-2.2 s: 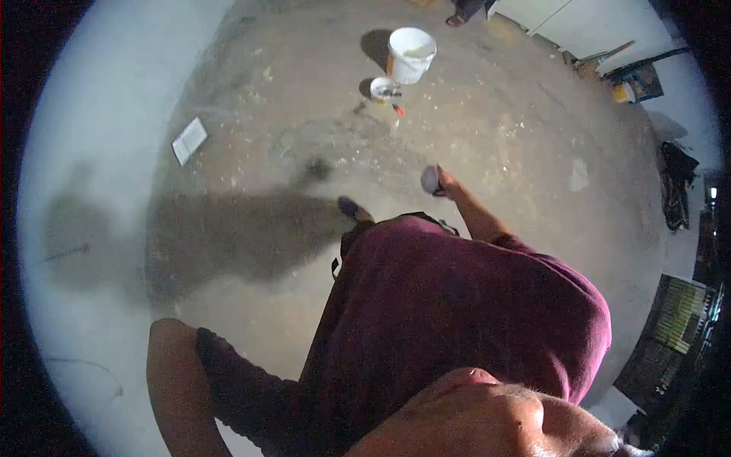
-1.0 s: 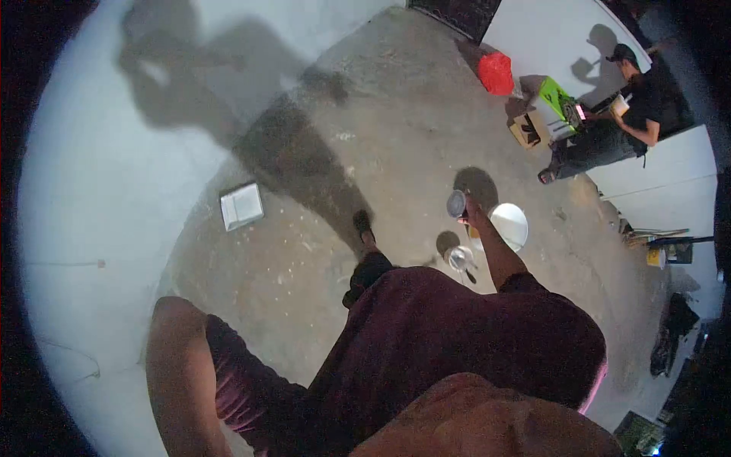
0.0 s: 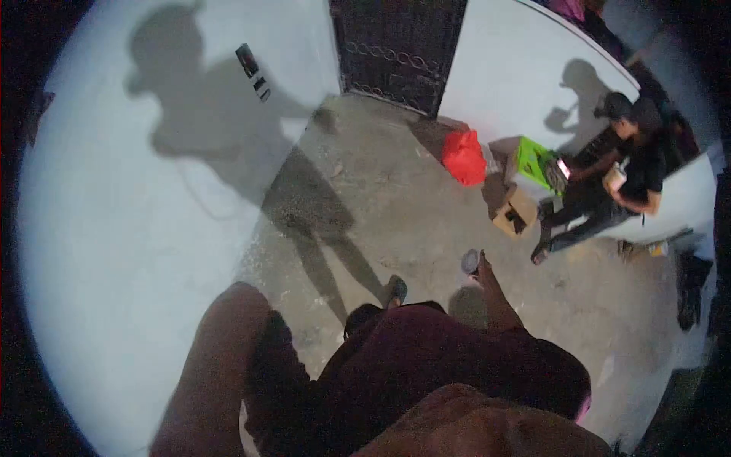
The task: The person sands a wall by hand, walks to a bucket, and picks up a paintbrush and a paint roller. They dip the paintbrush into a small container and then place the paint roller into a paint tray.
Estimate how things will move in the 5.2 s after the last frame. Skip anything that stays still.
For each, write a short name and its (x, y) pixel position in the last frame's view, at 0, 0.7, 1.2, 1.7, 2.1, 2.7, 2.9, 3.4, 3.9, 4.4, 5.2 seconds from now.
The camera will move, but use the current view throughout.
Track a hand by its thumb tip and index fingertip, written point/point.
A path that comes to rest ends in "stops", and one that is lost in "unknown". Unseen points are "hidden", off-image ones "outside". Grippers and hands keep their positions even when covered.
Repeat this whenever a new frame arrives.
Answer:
small translucent plastic cup: (471, 263) (460, 138) (538, 72) (545, 48) (549, 29) (555, 3) (555, 4) (554, 4) (554, 4) hidden hidden
left hand: outside (398, 88)/(395, 84) (421, 52)/(420, 51) (425, 34)/(424, 36) (433, 34)/(431, 36) (440, 34)/(439, 37) (443, 33)/(441, 37) (437, 37)/(435, 39) (414, 13)/(408, 11) (324, 14)/(301, 18) (216, 114)/(199, 130)
right hand: (479, 251)/(471, 257) (469, 110)/(463, 116) (542, 60)/(536, 57) outside outside outside outside outside outside (313, 19)/(297, 31) (182, 142)/(189, 163)

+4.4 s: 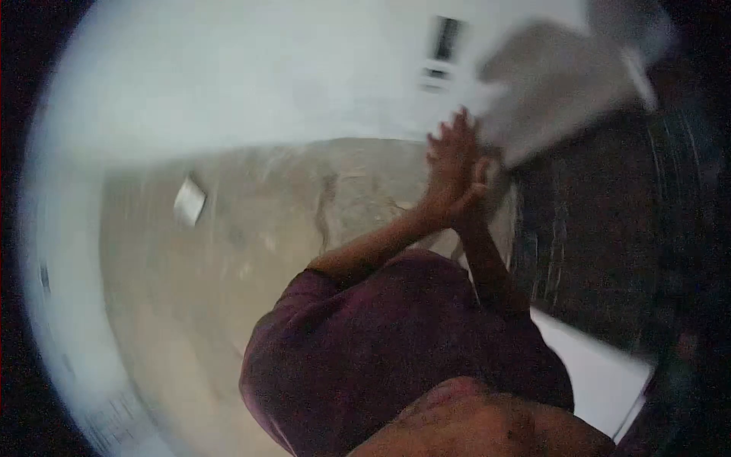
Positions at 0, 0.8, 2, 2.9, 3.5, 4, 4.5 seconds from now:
left hand: (493, 199)/(477, 130) (245, 107)/(218, 106) (150, 236)/(149, 234) (159, 366)/(162, 367) (176, 398)/(179, 398) (189, 423)/(193, 423) (225, 433)/(229, 432)
right hand: (489, 161)/(455, 129) (203, 95)/(200, 120) (132, 232)/(144, 245) (159, 328)/(161, 326) (168, 371)/(170, 368) (177, 410)/(178, 407) (187, 390)/(186, 383)

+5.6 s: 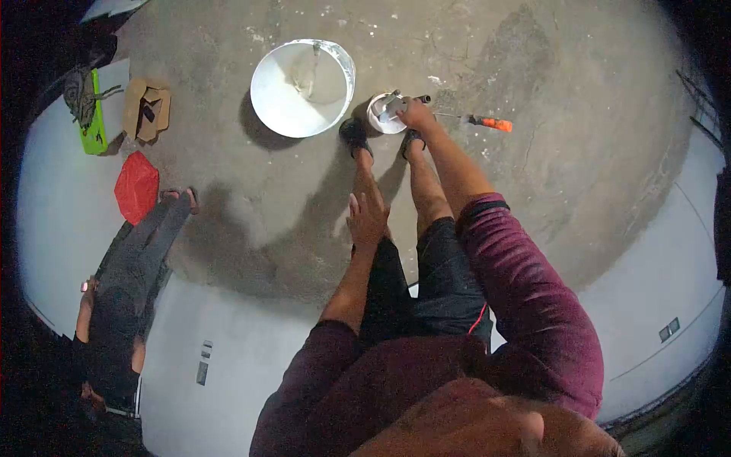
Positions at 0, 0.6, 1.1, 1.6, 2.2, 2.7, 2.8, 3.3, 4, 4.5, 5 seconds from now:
white paintbrush: (388, 101) (383, 101) (384, 115) (400, 124) (414, 182) (434, 260) (442, 276) (451, 301) (417, 241) (347, 189) (337, 196)
left hand: (389, 211)/(364, 194) (388, 207)/(363, 192) (387, 204)/(361, 191) (386, 199)/(361, 183) (392, 232)/(390, 225) (426, 289)/(425, 285) (430, 303)/(429, 299) (434, 325)/(433, 323) (407, 272)/(405, 270) (345, 233)/(336, 236) (353, 232)/(354, 237)
right hand: (394, 111)/(403, 98) (384, 103)/(392, 86) (394, 124)/(394, 120) (425, 144)/(427, 143) (421, 243)/(416, 242) (427, 303)/(427, 296) (432, 316)/(432, 309) (430, 329)/(425, 325) (421, 289)/(419, 286) (495, 194)/(506, 198) (431, 112)/(429, 95)

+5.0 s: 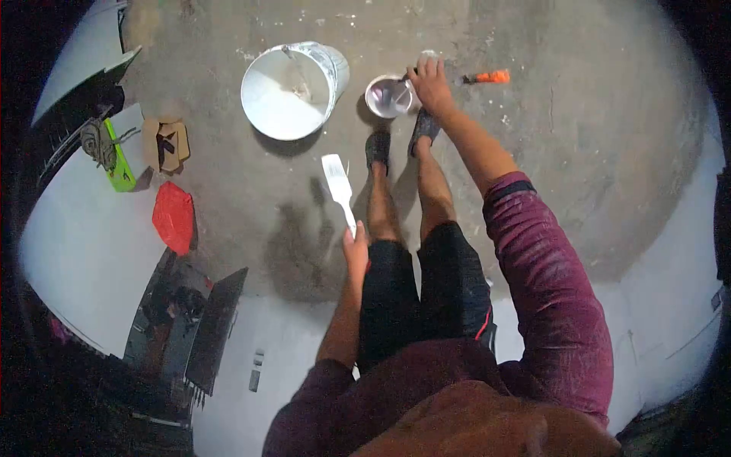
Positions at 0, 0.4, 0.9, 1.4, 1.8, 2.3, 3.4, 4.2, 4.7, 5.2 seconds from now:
white paintbrush: (340, 190) (369, 188) (366, 185) (363, 181) (361, 182) (347, 195) (357, 146) (357, 188) (429, 227) (479, 290)
paint roller with black and orange handle: (457, 81) (446, 83) (434, 83) (434, 95) (436, 105) (419, 108) (395, 142) (466, 202) (467, 293) (449, 323)
small paint container with yellow label: (388, 97) (388, 97) (388, 97) (388, 97) (399, 88) (391, 99) (381, 118) stops
left hand: (360, 224)/(363, 230) (391, 218)/(388, 224) (390, 213)/(389, 221) (384, 213)/(388, 223) (382, 217)/(384, 217) (362, 231)/(360, 232) (360, 163)/(359, 167) (350, 218)/(345, 217) (409, 249)/(397, 242) (463, 302)/(458, 295)
right hand: (419, 81)/(411, 64) (428, 85)/(409, 74) (424, 82)/(411, 70) (423, 93)/(425, 86) (421, 100)/(426, 94) (405, 115)/(410, 111) (417, 156)/(424, 149) (476, 248)/(480, 246) (444, 307)/(442, 307) (429, 326)/(422, 326)

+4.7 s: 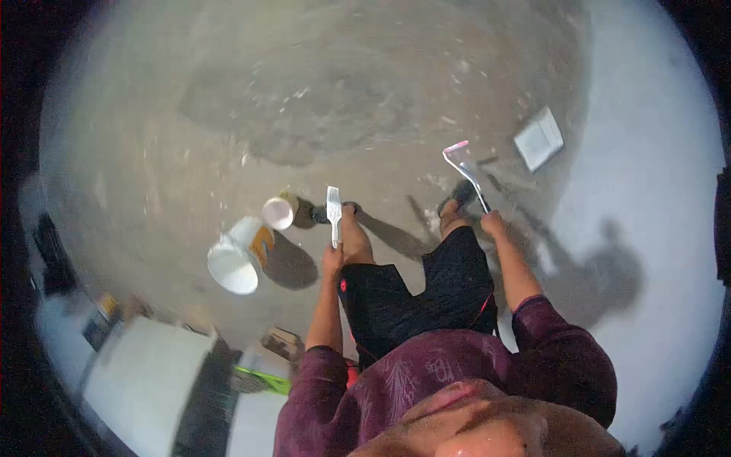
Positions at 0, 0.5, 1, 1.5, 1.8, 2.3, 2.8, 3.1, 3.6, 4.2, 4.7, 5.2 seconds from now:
white paintbrush: (333, 211) (497, 148) (546, 120) (536, 125) (543, 140) (532, 130) (536, 132) (529, 131) (533, 130) (536, 131) (544, 133) (511, 160)
paint roller with black and orange handle: (467, 177) (549, 206) (571, 148) (559, 142) (547, 141) (539, 140) (530, 143) (531, 140) (539, 138) (541, 148) (560, 148) (558, 139)
white paint tray: (538, 138) (538, 138) (538, 138) (538, 138) (538, 138) (538, 138) (535, 138) (537, 136) (545, 134) (545, 139) (566, 140) (555, 140)
left hand: (341, 241)/(339, 247) (501, 180)/(489, 184) (549, 145)/(539, 145) (541, 147)/(534, 151) (551, 159)/(542, 163) (540, 151)/(531, 154) (542, 150)/(537, 154) (536, 149)/(529, 154) (542, 149)/(532, 152) (545, 150)/(536, 153) (553, 162)/(545, 162) (531, 193)/(521, 199)
right hand: (481, 216)/(487, 217) (550, 233)/(548, 241) (569, 174)/(570, 175) (557, 164)/(563, 165) (546, 163)/(549, 166) (540, 162)/(543, 168) (529, 161)/(532, 166) (530, 159)/(530, 163) (538, 157)/(540, 160) (540, 171)/(542, 174) (566, 177)/(569, 177) (571, 180)/(576, 174)

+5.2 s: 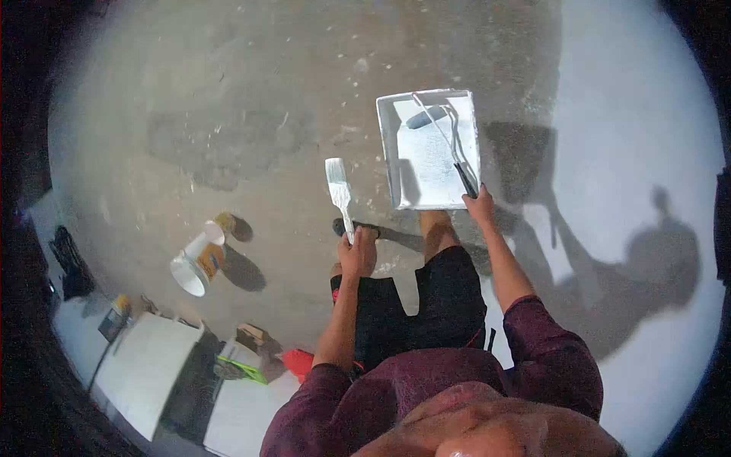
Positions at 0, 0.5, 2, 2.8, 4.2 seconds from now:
white paintbrush: (339, 193) (315, 266) (461, 329) (498, 354) (494, 391)
paint roller with black and orange handle: (447, 143) (390, 165) (484, 237) (559, 270) (577, 310)
white paint tray: (429, 150) (387, 176) (476, 228) (534, 244) (535, 245)
left hand: (361, 231)/(360, 234) (342, 291)/(347, 297) (483, 345)/(481, 343) (518, 367)/(516, 364) (517, 406)/(515, 395)
right hand: (463, 196)/(479, 185) (430, 209)/(443, 195) (519, 256)/(528, 243) (578, 277)/(581, 263) (586, 320)/(588, 299)

